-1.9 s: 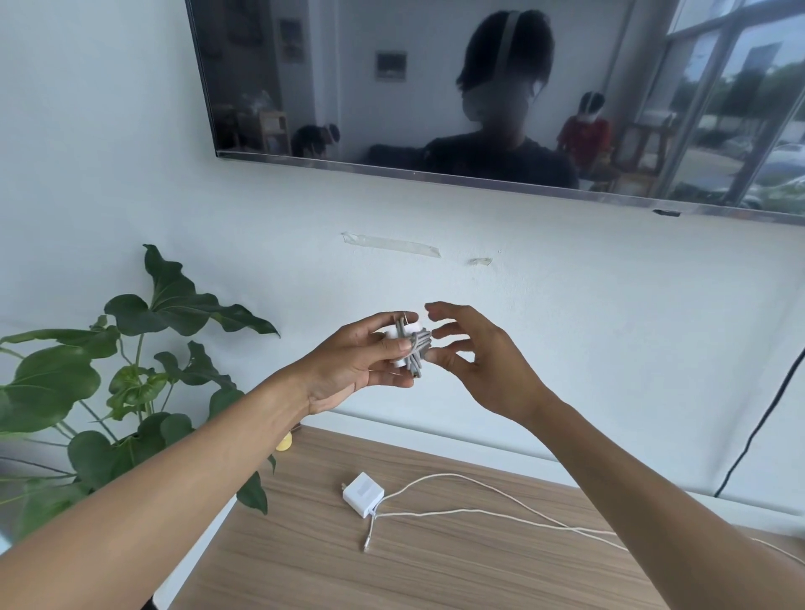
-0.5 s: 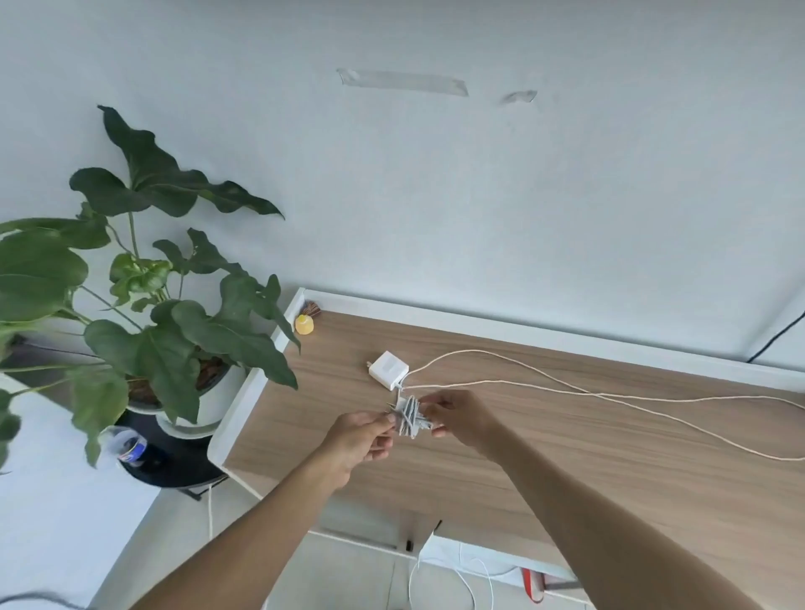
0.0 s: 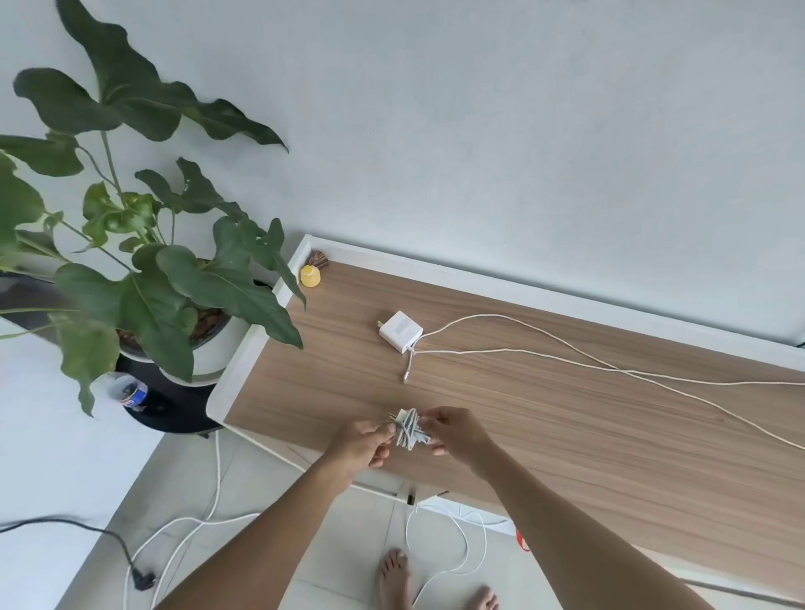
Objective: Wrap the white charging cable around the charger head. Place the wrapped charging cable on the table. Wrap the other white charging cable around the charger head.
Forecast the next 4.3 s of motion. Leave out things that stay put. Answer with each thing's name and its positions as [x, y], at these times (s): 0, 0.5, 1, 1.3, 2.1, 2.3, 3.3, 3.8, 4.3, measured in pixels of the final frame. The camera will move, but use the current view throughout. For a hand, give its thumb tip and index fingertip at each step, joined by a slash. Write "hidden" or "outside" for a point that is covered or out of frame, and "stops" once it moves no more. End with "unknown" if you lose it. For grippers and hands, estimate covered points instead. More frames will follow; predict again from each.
white square charger head: [401, 331] [401, 331] [401, 331] [401, 331] [403, 327] [414, 325] [704, 313] outside outside
long white charging cable: [610, 369] [610, 369] [610, 369] [610, 369] [610, 369] [610, 369] outside outside outside
left hand: [393, 428]/[395, 436] [391, 434]/[393, 442] [378, 392]/[375, 400] [419, 360]/[418, 363] [412, 332]/[377, 321] [421, 334]/[389, 321] [710, 310]/[694, 291] outside outside
right hand: [422, 424]/[418, 424] [417, 422]/[414, 430] [435, 400]/[432, 411] [452, 365]/[448, 380] [441, 366]/[440, 344] [455, 375]/[454, 344] [699, 346]/[674, 357] outside outside

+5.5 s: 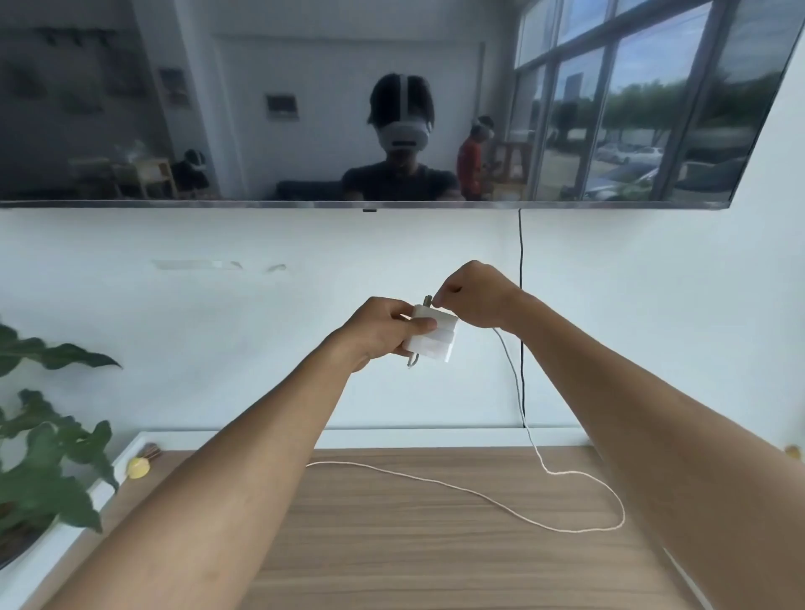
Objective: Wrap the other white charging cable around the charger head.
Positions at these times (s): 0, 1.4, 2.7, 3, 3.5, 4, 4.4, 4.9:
white square charger head: [431, 333] [448, 345] [424, 420] [422, 420] [414, 383] [414, 375] [416, 347] [410, 352]
long white charging cable: [560, 473] [578, 507] [556, 485] [517, 540] [483, 510] [464, 505] [468, 542] [458, 547]
left hand: [433, 326]/[425, 322] [436, 332]/[437, 346] [418, 400]/[416, 399] [421, 400]/[414, 400] [419, 365]/[407, 368] [414, 359]/[404, 358] [405, 333]/[398, 343] [398, 339]/[394, 350]
right hand: [446, 296]/[437, 307] [445, 379]/[442, 382] [451, 400]/[449, 414] [433, 389]/[439, 399] [429, 360]/[418, 361] [429, 353]/[416, 349] [421, 381]/[411, 379] [415, 391]/[414, 399]

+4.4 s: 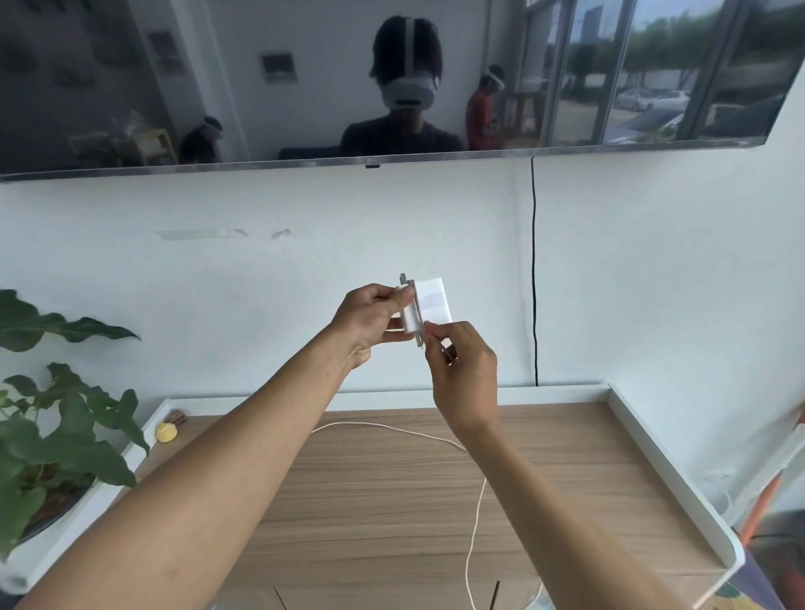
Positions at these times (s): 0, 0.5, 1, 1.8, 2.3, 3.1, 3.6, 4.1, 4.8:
white square charger head: [425, 306] [420, 311] [421, 308] [421, 368] [415, 353] [406, 333] [419, 332] [399, 341] [409, 386]
long white charging cable: [482, 491] [472, 496] [460, 471] [493, 463] [483, 458] [457, 474] [460, 447] [470, 452] [474, 456]
left hand: [414, 291]/[407, 302] [407, 297]/[403, 309] [418, 304]/[407, 303] [421, 362]/[414, 353] [414, 347]/[407, 338] [407, 319]/[399, 329] [415, 320]/[410, 327] [396, 328]/[394, 333] [409, 372]/[405, 375]
right hand: [432, 338]/[422, 337] [426, 349]/[425, 357] [425, 350]/[419, 355] [438, 345]/[454, 356] [423, 313]/[422, 328] [414, 352]/[402, 345] [429, 374]/[428, 381] [427, 359]/[426, 368] [434, 390]/[443, 391]

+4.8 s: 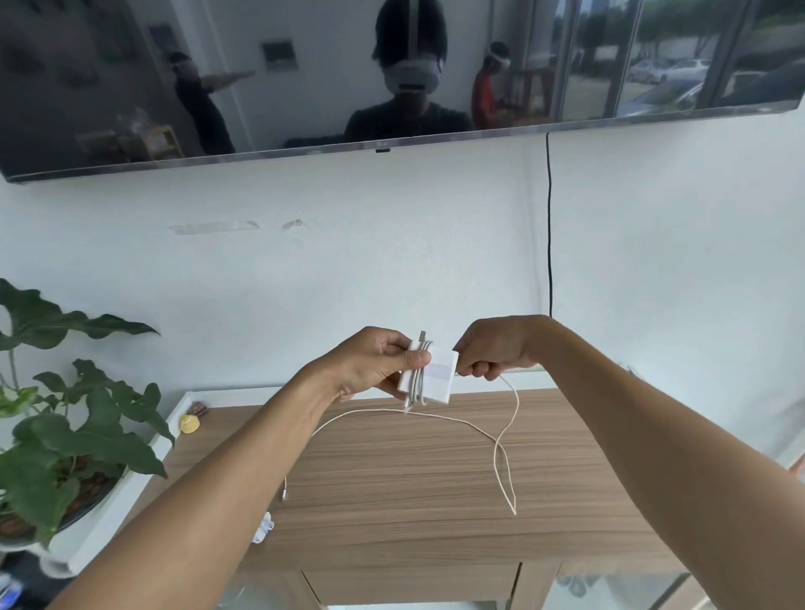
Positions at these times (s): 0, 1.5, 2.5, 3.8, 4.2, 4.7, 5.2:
white square charger head: [429, 372] [413, 324] [405, 351] [398, 332] [398, 325] [417, 343] [413, 366]
long white charging cable: [497, 440] [452, 438] [459, 427] [436, 460] [434, 462] [460, 434] [490, 413]
left hand: [428, 358]/[424, 361] [415, 313]/[405, 319] [403, 347]/[399, 339] [401, 321]/[390, 328] [402, 316]/[389, 318] [417, 337]/[414, 329] [423, 363]/[406, 349]
right hand: [453, 375]/[463, 376] [429, 346]/[416, 333] [426, 345]/[433, 359] [414, 355]/[405, 347] [426, 366]/[413, 350] [438, 351]/[445, 370] [438, 343]/[447, 363]

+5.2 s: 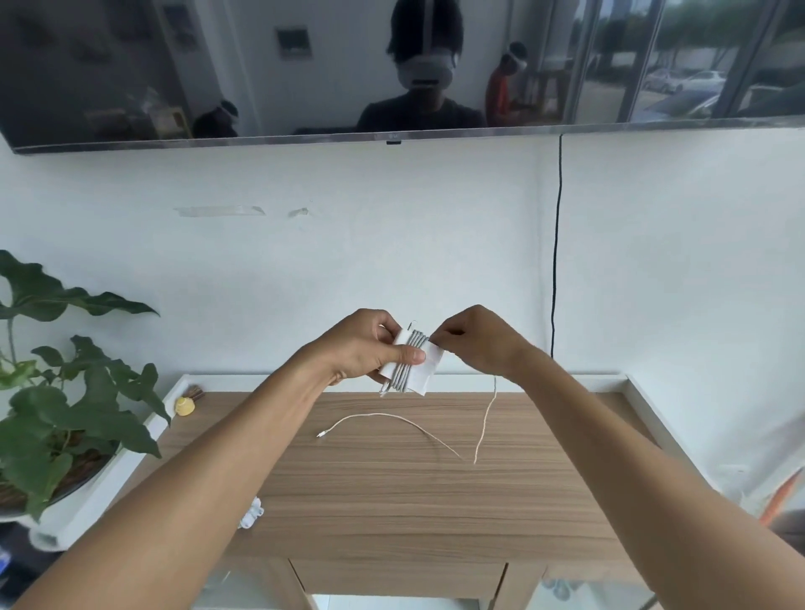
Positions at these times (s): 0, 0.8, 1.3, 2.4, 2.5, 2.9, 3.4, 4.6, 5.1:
white square charger head: [413, 361] [408, 323] [401, 315] [407, 331] [403, 355] [389, 380] [393, 338] [412, 339] [401, 375]
long white charging cable: [487, 413] [405, 326] [396, 318] [398, 336] [396, 357] [384, 381] [391, 340] [405, 341] [396, 376]
left hand: [423, 358]/[406, 344] [415, 311]/[404, 318] [403, 302]/[395, 313] [406, 320]/[402, 319] [407, 346]/[399, 337] [400, 374]/[386, 359] [400, 318]/[393, 333] [412, 332]/[406, 325] [409, 374]/[397, 354]
right hand: [438, 339]/[447, 360] [427, 351]/[415, 334] [429, 359]/[417, 340] [431, 346]/[428, 365] [427, 349]/[436, 372] [423, 366]/[431, 376] [413, 333]/[400, 333] [431, 357]/[423, 373] [434, 368]/[440, 375]

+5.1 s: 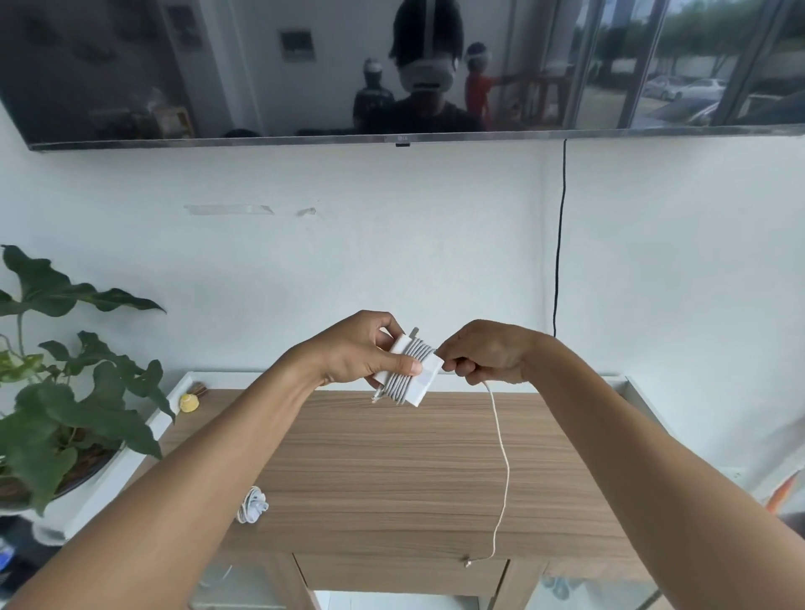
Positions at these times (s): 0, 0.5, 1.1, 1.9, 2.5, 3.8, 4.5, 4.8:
white square charger head: [410, 370] [399, 337] [393, 312] [394, 304] [423, 312] [415, 334] stops
long white charging cable: [405, 371] [399, 340] [393, 315] [393, 306] [419, 316] [417, 335] stops
left hand: [418, 369]/[406, 350] [419, 333]/[388, 319] [399, 298]/[385, 302] [404, 291]/[387, 296] [431, 306]/[417, 297] [431, 320]/[419, 331] [424, 317]/[415, 323] [433, 330]/[416, 325]
right hand: [442, 364]/[448, 371] [434, 315]/[432, 338] [419, 339]/[407, 325] [419, 330]/[418, 338] [441, 330]/[439, 340] [440, 334]/[424, 323] [444, 359]/[442, 362] [442, 368]/[441, 371]

